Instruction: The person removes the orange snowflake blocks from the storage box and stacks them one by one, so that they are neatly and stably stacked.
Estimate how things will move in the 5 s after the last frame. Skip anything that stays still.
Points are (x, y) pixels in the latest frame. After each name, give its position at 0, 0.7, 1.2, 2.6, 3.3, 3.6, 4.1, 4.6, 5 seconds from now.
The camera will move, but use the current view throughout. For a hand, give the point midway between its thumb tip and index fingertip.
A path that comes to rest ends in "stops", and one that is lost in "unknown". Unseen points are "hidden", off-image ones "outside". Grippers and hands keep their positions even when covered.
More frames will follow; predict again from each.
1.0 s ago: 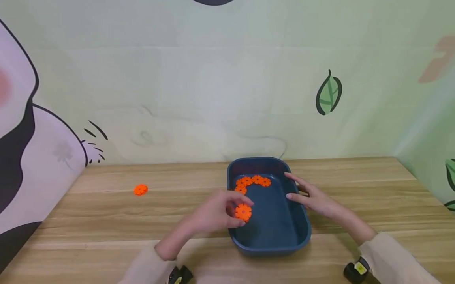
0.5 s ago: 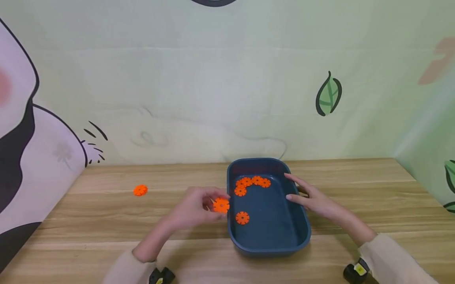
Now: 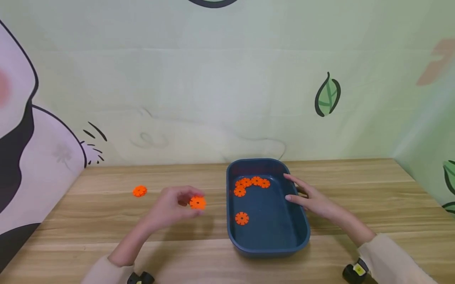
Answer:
orange snowflake block: (198, 203) (167, 194) (150, 188) (136, 187) (139, 189) stops
left hand: (204, 199) (175, 191) (158, 183) (146, 181) (148, 184) (148, 185) (148, 184) (153, 180) (168, 182)

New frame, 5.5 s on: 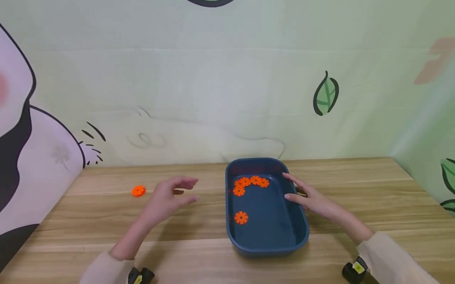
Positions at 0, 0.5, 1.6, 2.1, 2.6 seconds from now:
orange snowflake block: (241, 218) (241, 218) (241, 218) (245, 219) (252, 209)
left hand: (199, 185) (227, 189) (242, 212) (239, 211) (254, 205)

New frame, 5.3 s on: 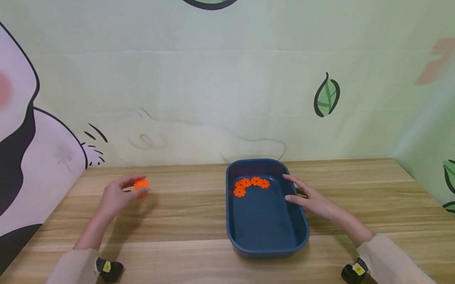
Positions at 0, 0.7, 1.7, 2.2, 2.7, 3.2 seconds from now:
left hand: (151, 178) (148, 180) (150, 184) (153, 178) (181, 179) (225, 181)

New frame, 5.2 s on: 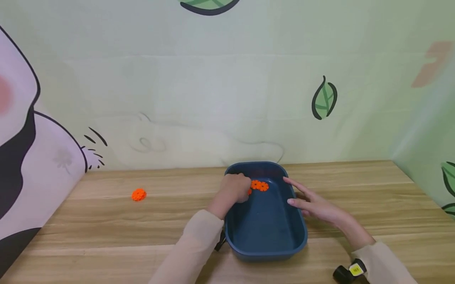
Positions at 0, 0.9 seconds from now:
left hand: (240, 189) (244, 180)

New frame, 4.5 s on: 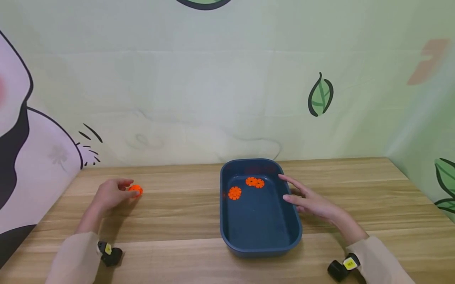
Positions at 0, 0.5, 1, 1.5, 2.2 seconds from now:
left hand: (142, 183) (162, 176) (202, 178) (230, 177) (243, 182)

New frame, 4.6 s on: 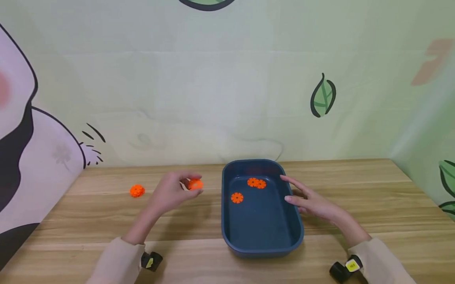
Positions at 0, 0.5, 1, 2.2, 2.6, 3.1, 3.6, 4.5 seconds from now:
orange snowflake block: (195, 185) (171, 186) (147, 183) (134, 185) (135, 186) stops
left hand: (202, 181) (179, 182) (157, 178) (143, 180) (144, 182) (144, 183) (147, 178) (201, 178)

